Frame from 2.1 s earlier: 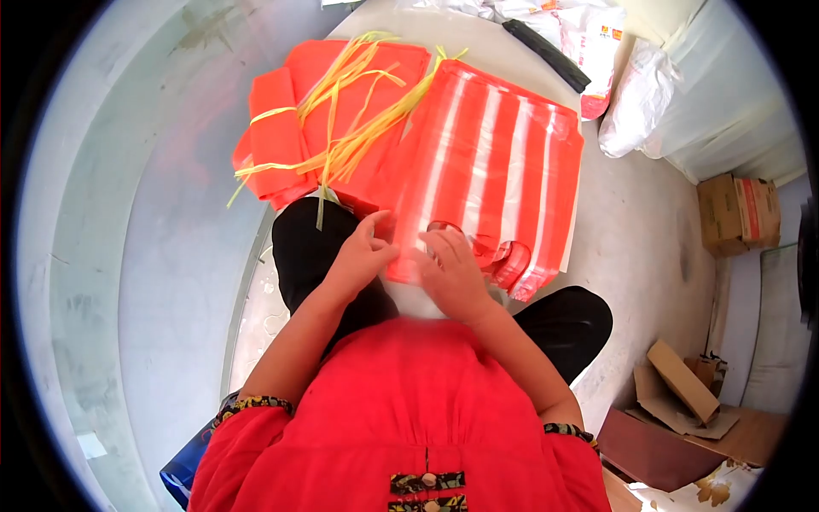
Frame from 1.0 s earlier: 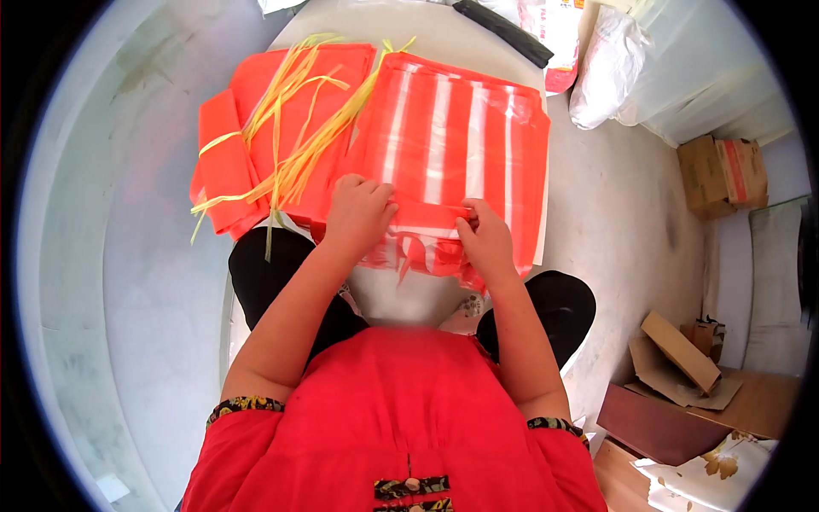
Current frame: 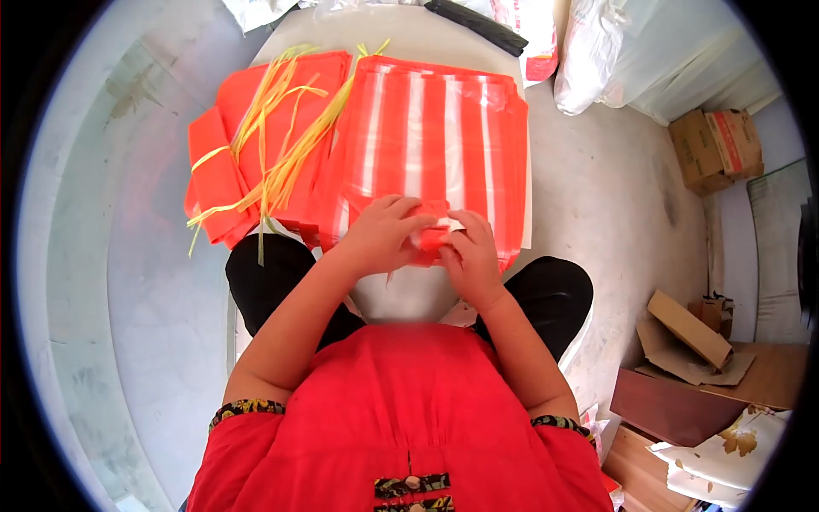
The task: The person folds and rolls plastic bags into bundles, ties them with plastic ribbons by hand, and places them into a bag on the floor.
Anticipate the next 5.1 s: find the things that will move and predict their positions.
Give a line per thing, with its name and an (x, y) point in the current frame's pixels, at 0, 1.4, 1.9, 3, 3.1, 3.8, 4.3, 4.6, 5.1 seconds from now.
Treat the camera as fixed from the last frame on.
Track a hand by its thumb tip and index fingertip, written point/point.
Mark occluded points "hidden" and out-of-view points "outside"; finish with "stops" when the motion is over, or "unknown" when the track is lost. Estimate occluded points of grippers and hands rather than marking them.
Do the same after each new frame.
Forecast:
left hand: (410, 239)/(433, 219) (415, 238)/(431, 218) (411, 240)/(433, 223) (417, 230)/(434, 220) (420, 230)/(435, 219) (424, 205)/(419, 200) (413, 221)/(424, 202) (406, 213)/(421, 195) (381, 222)/(383, 210)
right hand: (443, 248)/(444, 240) (497, 277)/(519, 247) (453, 205)/(448, 188) (436, 211)/(433, 187) (440, 208)/(435, 187) (443, 233)/(436, 217) (452, 225)/(440, 204) (456, 217)/(443, 196) (458, 221)/(460, 222)

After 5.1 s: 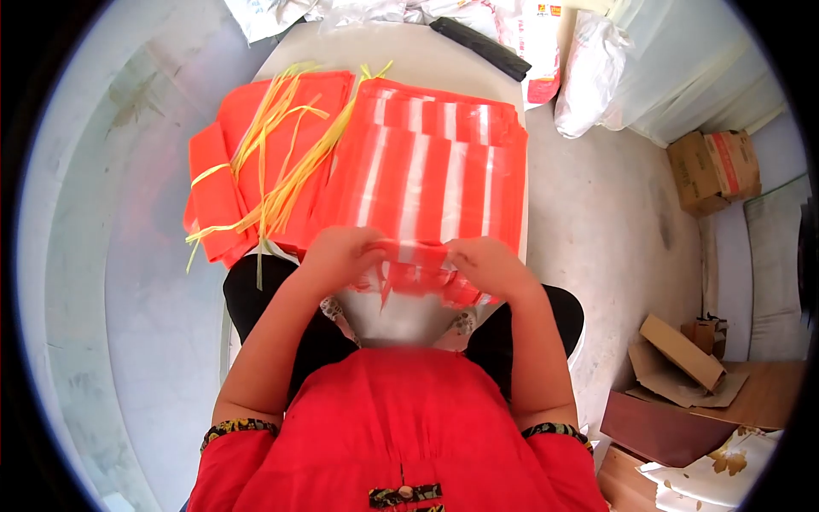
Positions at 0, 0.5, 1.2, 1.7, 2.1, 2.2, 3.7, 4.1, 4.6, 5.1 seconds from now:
red and white striped plastic bag: (431, 195) (429, 194) (428, 196) (432, 200) (434, 220) (435, 216) (435, 214) (436, 213) (440, 221) (436, 210)
left hand: (378, 255)/(380, 242) (357, 224)/(354, 214) (357, 244)/(357, 223) (341, 242)/(352, 229) (344, 232)/(348, 231) (346, 217)/(347, 218) (362, 245)/(369, 207) (357, 238)/(371, 212) (366, 199)/(360, 196) (418, 230)/(433, 201)
right hand: (453, 256)/(455, 256) (455, 214)/(459, 215) (498, 265)/(488, 239) (503, 261)/(496, 246) (512, 249)/(507, 243) (511, 238)/(508, 231) (496, 266)/(499, 232) (502, 265)/(498, 236) (516, 216)/(517, 210) (442, 238)/(437, 201)

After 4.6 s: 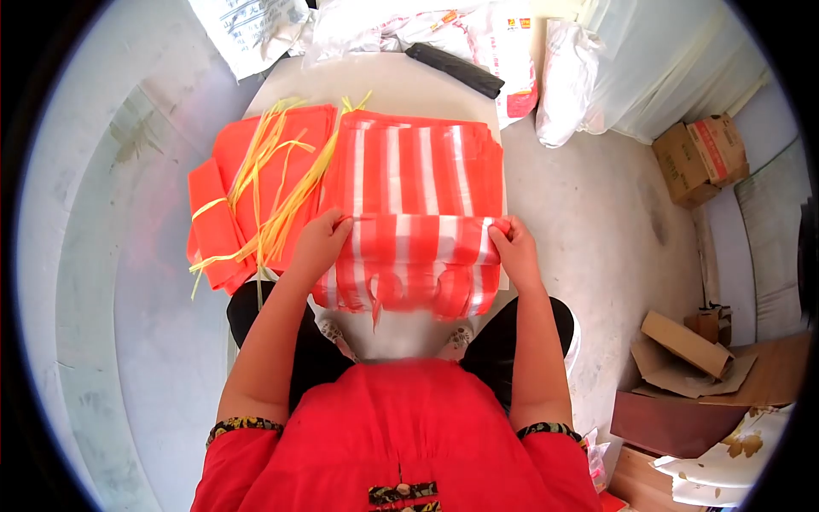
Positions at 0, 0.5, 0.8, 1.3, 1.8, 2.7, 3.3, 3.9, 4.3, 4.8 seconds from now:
red and white striped plastic bag: (420, 239) (416, 230) (415, 229) (434, 226) (414, 263) (407, 249) (407, 254) (404, 254) (422, 266) (411, 251)
left hand: (350, 224)/(345, 222) (401, 249)/(412, 222) (369, 239)/(379, 217) (389, 281)/(398, 268) (391, 308)/(395, 296) (388, 315)/(385, 273) (384, 324)/(389, 281) (386, 317)/(387, 286) (406, 331)/(406, 298) (395, 326)/(399, 298)
right hand: (491, 228)/(493, 223) (423, 255)/(415, 221) (468, 246)/(454, 222) (486, 222)/(487, 203) (427, 302)/(422, 290) (404, 297)/(409, 292) (424, 225)/(419, 215) (415, 258)/(411, 234) (420, 274)/(449, 231) (407, 259)/(438, 212)

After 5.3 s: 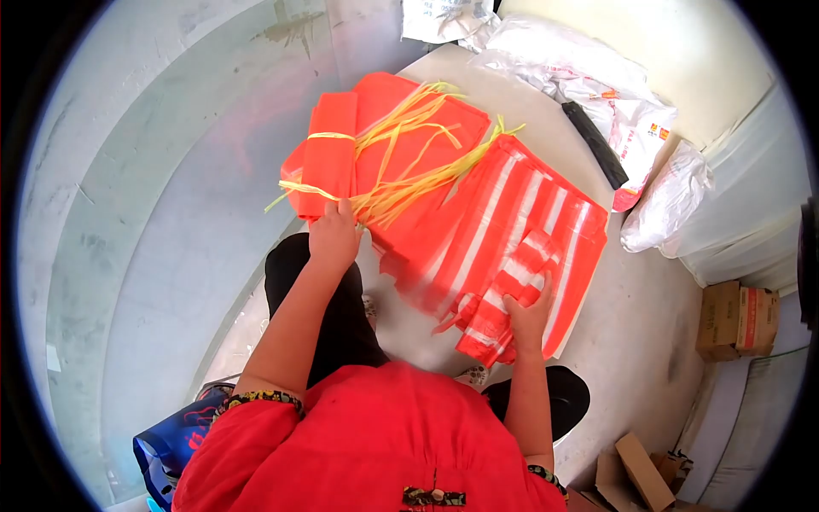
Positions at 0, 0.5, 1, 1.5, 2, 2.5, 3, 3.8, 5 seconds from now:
red and white striped plastic bag: (509, 294) (518, 298) (527, 300) (531, 298) (534, 311) (585, 325) (597, 307) (605, 315) (611, 321)
yellow plastic ribbon: hidden hidden hidden (397, 187) (505, 246) (543, 264) (537, 258) (567, 316) (531, 275)
left hand: (360, 234)/(343, 208) (380, 223)/(376, 227) (390, 208)/(389, 188) (383, 192)/(383, 189) (489, 322)/(490, 318) (539, 321)/(534, 297) (544, 297)/(546, 270) (538, 298)/(538, 282) (512, 264)/(512, 263)
right hand: (508, 296)/(546, 272) (525, 296)/(558, 276) (524, 299)/(556, 279) (533, 296)/(559, 284) (528, 303)/(535, 284) (551, 307)/(572, 298) (562, 315)/(567, 300) (573, 335)/(571, 337) (549, 283)/(544, 273)

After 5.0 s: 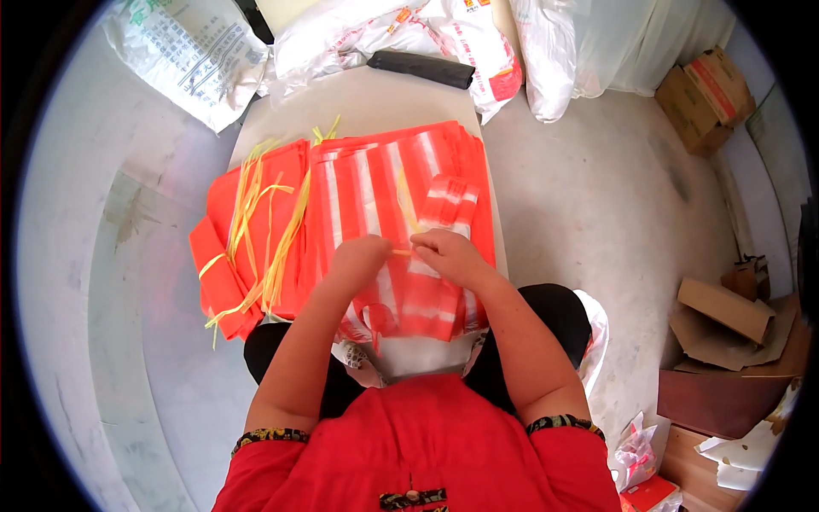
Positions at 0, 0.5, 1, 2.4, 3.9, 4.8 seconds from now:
yellow plastic ribbon: (403, 251) (418, 237) (426, 253) (431, 262) (426, 251) (423, 249)
left hand: (383, 254)/(384, 252) (420, 245)/(420, 233) (415, 251)/(414, 256) (413, 261)/(397, 263) (415, 251)/(417, 236) (427, 264)/(419, 265)
right hand: (417, 248)/(413, 239) (419, 246)/(419, 247) (437, 255)/(435, 244) (449, 266)/(454, 268) (425, 256)/(427, 258) (431, 261)/(424, 256)

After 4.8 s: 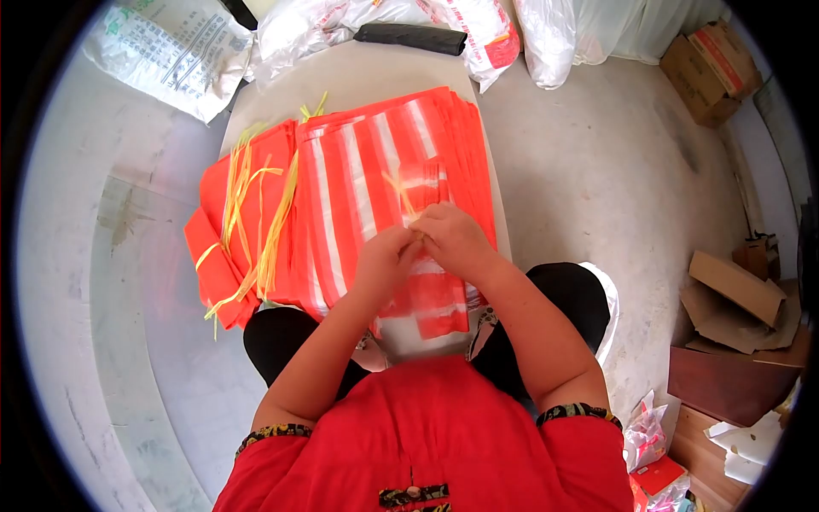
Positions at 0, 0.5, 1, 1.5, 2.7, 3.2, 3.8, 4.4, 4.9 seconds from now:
red and white striped plastic bag: (431, 259) (431, 259) (431, 259) (431, 259) (370, 299) (367, 318) (353, 313) (367, 307) (466, 379)
yellow plastic ribbon: (415, 223) (416, 233) (417, 234) (414, 234) (401, 252) (400, 274) (402, 275) (404, 275) (442, 301)
left hand: (419, 239)/(412, 240) (412, 238)/(415, 244) (412, 239)/(415, 244) (410, 233)/(411, 248) (376, 270)/(409, 261) (405, 308)/(408, 289) (409, 330)/(416, 324) (414, 340)/(425, 331) (442, 383)/(452, 371)
right hand: (424, 236)/(415, 230) (424, 235)/(417, 231) (424, 234)/(420, 225) (430, 237)/(423, 236) (442, 239)/(427, 207) (422, 276)/(419, 239) (367, 280)/(366, 247) (420, 252)/(426, 212) (456, 331)/(462, 282)

